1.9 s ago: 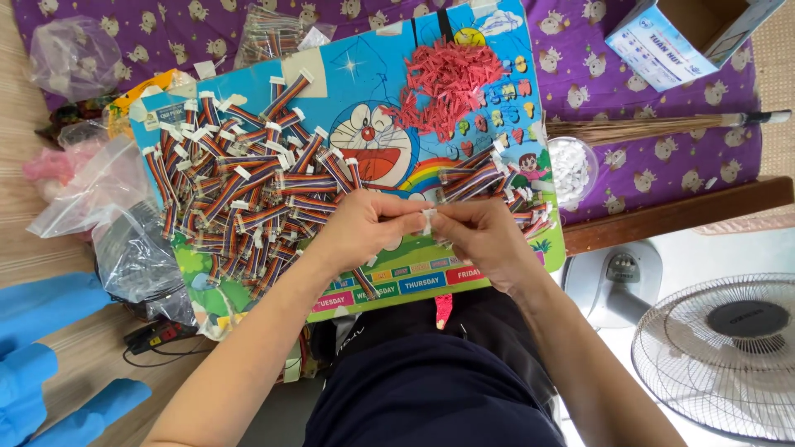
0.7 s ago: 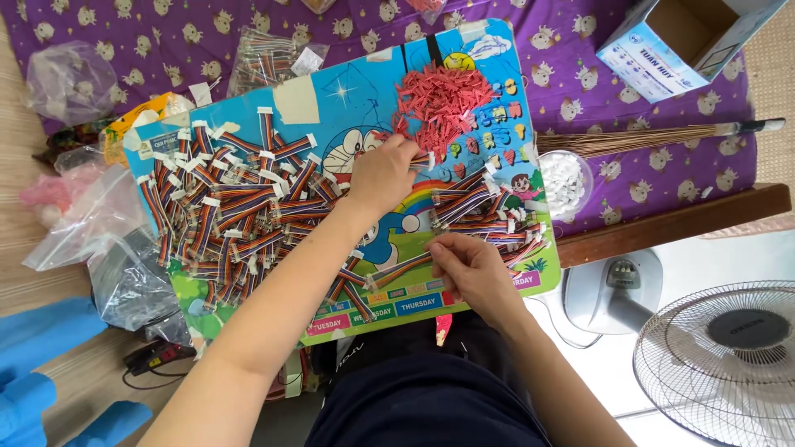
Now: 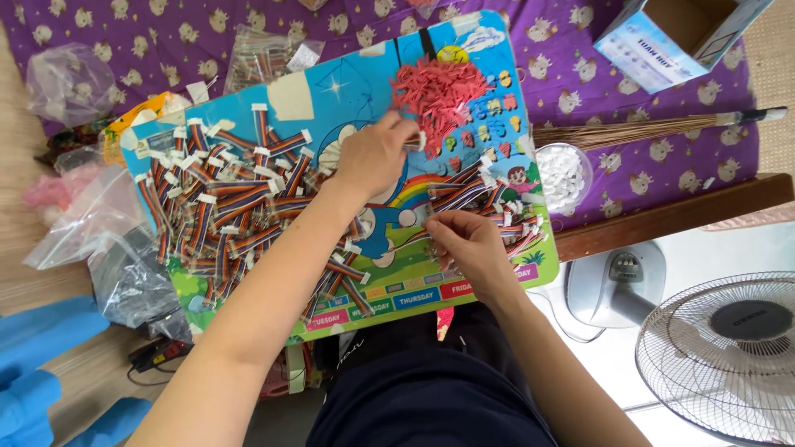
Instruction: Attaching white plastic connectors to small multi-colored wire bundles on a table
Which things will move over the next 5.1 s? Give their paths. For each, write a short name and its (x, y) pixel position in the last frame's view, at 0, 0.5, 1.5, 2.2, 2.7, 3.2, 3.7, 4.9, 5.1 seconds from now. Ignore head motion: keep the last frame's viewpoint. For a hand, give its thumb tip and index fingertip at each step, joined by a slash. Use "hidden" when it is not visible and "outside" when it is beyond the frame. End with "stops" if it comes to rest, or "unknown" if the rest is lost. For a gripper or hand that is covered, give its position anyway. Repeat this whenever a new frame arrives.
ribbon cable with wide white connector: (414, 142) (418, 186) (393, 256) (377, 276) (370, 278) (367, 281) (380, 268) (336, 214) (354, 212)
multi-colored wire bundle: (410, 241) (402, 247) (399, 244) (395, 259) (389, 265) (388, 266) (401, 260) (447, 245) (481, 225)
left hand: (401, 154)/(414, 134) (405, 192)/(411, 181) (393, 254)/(399, 245) (386, 276)/(402, 253) (380, 286)/(394, 260) (387, 281)/(397, 259) (386, 271)/(401, 253) (369, 228)/(346, 224) (364, 223)/(350, 219)
right hand: (429, 223)/(425, 225) (419, 231)/(416, 231) (410, 240)/(402, 247) (404, 257)/(398, 260) (402, 272)/(409, 240) (406, 266)/(395, 263) (409, 264)/(403, 251) (477, 237)/(475, 235) (507, 214)/(523, 219)

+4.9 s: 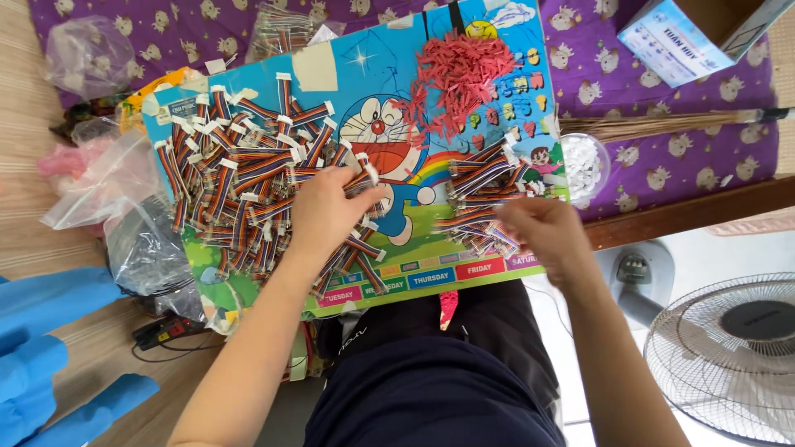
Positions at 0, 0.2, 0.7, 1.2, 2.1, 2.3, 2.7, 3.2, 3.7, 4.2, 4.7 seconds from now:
ribbon cable with wide white connector: (360, 181) (374, 186) (408, 177) (420, 190) (406, 222) (411, 221) (428, 221) (333, 132) (405, 165) (434, 157) (414, 188)
multi-colored wire bundle: (470, 220) (503, 203) hidden hidden hidden hidden hidden hidden hidden hidden hidden
multi-colored wire bundle: (366, 165) (373, 167) (427, 238) (416, 214) (428, 211) (436, 213) (440, 217) (497, 198) hidden hidden hidden
left hand: (394, 196)/(369, 193) (384, 198)/(369, 194) (405, 190)/(411, 180) (418, 200)/(426, 182) (425, 225)/(437, 202) (436, 254)/(441, 204) (437, 222)/(445, 202) (334, 147)/(328, 139) (404, 171)/(412, 164) (432, 164)/(435, 149) (427, 199)/(436, 180)
right hand: (502, 210)/(499, 209) (530, 192)/(545, 200) (445, 214)/(443, 207) (431, 202)/(430, 196) (435, 213)/(423, 211) (440, 216)/(429, 212) (439, 220)/(433, 210) (533, 195)/(539, 213) (429, 196)/(430, 187) (442, 187)/(438, 183) (441, 196)/(430, 190)

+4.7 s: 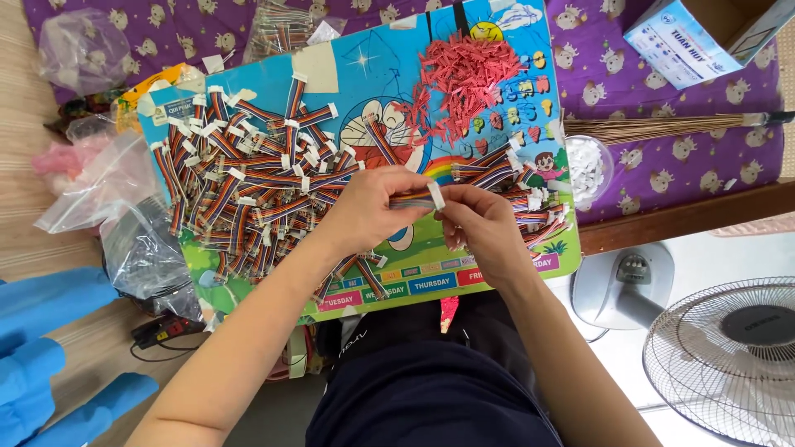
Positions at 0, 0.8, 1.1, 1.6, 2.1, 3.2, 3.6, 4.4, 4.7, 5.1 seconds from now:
ribbon cable with wide white connector: (416, 197) (407, 221) (418, 216) (431, 221) (397, 146) (426, 191) (403, 208) (412, 219) (411, 212) (406, 217)
multi-colored wire bundle: (425, 206) (437, 213) (443, 209) (445, 216) (494, 202) hidden hidden hidden hidden hidden
multi-colored wire bundle: (383, 142) (383, 142) (383, 142) (383, 142) (395, 155) (426, 206) (411, 240) (414, 248) (438, 202) (435, 208)
left hand: (429, 209)/(439, 189) (432, 222)/(443, 204) (430, 231)/(442, 206) (440, 225)/(445, 208) (381, 160)/(393, 147) (429, 186)/(446, 176) (421, 221)/(435, 193) (422, 222)/(444, 203) (422, 222)/(435, 199) (430, 224)/(437, 199)
right hand: (444, 205)/(432, 198) (445, 212)/(430, 208) (449, 215)/(441, 206) (450, 225)/(441, 216) (517, 191)/(527, 204) (447, 185)/(430, 194) (438, 199)/(428, 199) (440, 216)/(438, 212) (441, 220)/(443, 193) (438, 215)/(426, 214)

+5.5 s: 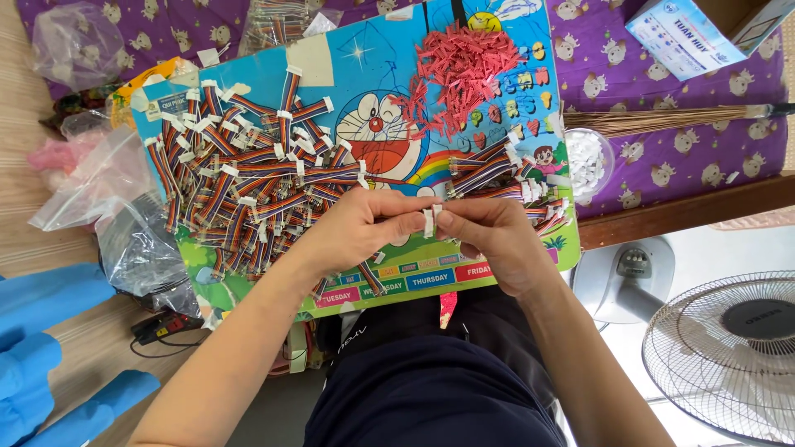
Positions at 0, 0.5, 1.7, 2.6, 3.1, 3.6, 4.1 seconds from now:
ribbon cable with wide white connector: (419, 221) (396, 182) (410, 127) (400, 205) (395, 217) (405, 219) (424, 211)
multi-colored wire bundle: (311, 110) (311, 110) (405, 192) (416, 217) (420, 210) (435, 213) (439, 208)
left hand: (425, 218)/(439, 198) (424, 203)/(421, 185) (402, 139)/(396, 133) (411, 212)/(423, 192) (413, 221)/(423, 204) (412, 230)/(425, 199) (424, 217)/(437, 194)
right hand: (438, 216)/(433, 206) (466, 217)/(462, 218) (434, 190)/(428, 185) (425, 198)/(417, 196) (424, 211)/(415, 213) (442, 216)/(431, 209) (441, 215)/(432, 206)

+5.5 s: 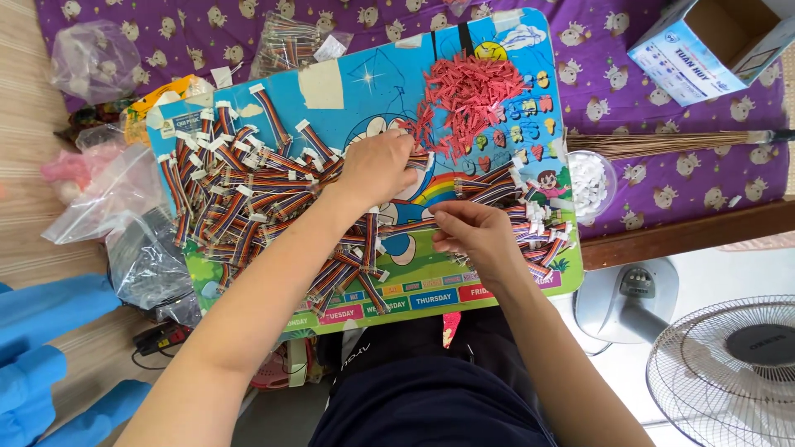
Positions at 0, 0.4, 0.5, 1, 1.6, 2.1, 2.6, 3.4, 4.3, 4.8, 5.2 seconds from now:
ribbon cable with wide white connector: (420, 160) (417, 198) (422, 221) (411, 239) (406, 250) (412, 253) (415, 248) (331, 156) (413, 133) (401, 208) (396, 234)
multi-colored wire bundle: (407, 226) (412, 233) (411, 250) (438, 252) (431, 238) (434, 236) (432, 240) (502, 227) hidden hidden hidden
multi-colored wire bundle: hidden hidden hidden hidden hidden hidden hidden hidden (387, 216) (425, 208) (419, 229)
left hand: (414, 170)/(409, 159) (428, 218)/(422, 199) (421, 227)/(425, 211) (427, 248)/(443, 224) (413, 252)/(433, 233) (425, 256)/(435, 238) (422, 247)/(435, 226) (329, 167)/(329, 159) (393, 131)/(396, 125) (409, 209)/(432, 195) (401, 241)/(418, 216)
right hand: (437, 217)/(432, 209) (443, 210)/(429, 211) (450, 218)/(433, 222) (445, 240)/(431, 239) (438, 242)/(438, 234) (437, 233)/(424, 245) (439, 238)/(427, 241) (542, 215)/(544, 234) (415, 205)/(409, 195) (430, 190)/(420, 197) (429, 232)/(425, 204)

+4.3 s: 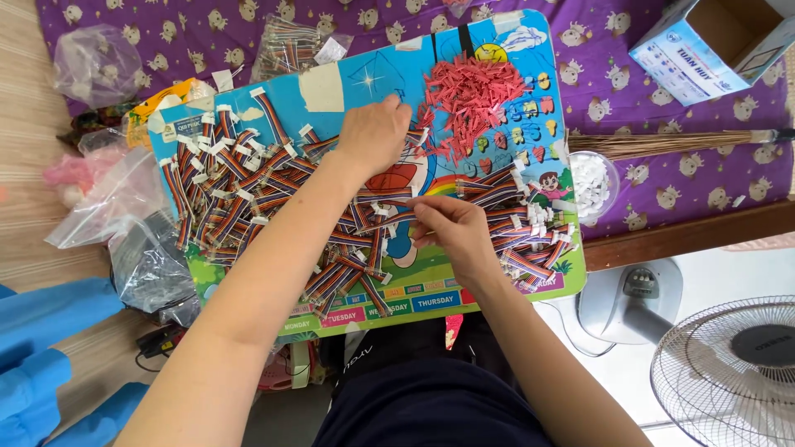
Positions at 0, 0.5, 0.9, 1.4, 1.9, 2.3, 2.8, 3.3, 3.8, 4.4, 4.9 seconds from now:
ribbon cable with wide white connector: (415, 137) (403, 213) (398, 239) (403, 263) (428, 255) (368, 194) (403, 214) (431, 155) (418, 210) (406, 245) (415, 241)
multi-colored wire bundle: (389, 220) (427, 213) (422, 234) (424, 244) (441, 248) (496, 243) hidden hidden hidden hidden hidden
left hand: (395, 134)/(398, 129) (411, 214)/(434, 200) (403, 247)/(420, 221) (427, 262)/(437, 236) (437, 260)/(443, 237) (378, 210)/(373, 189) (414, 231)/(420, 223) (421, 166)/(417, 150) (436, 225)/(443, 212) (420, 251)/(440, 230) (423, 246)/(438, 226)
right hand: (417, 210)/(411, 199) (432, 195)/(422, 202) (431, 237)/(427, 209) (434, 249)/(422, 244) (444, 255)/(434, 241) (525, 230)/(521, 230) (458, 234)/(450, 218) (453, 229)/(447, 217) (438, 215)/(435, 207) (435, 243)/(427, 236) (441, 246)/(432, 233)

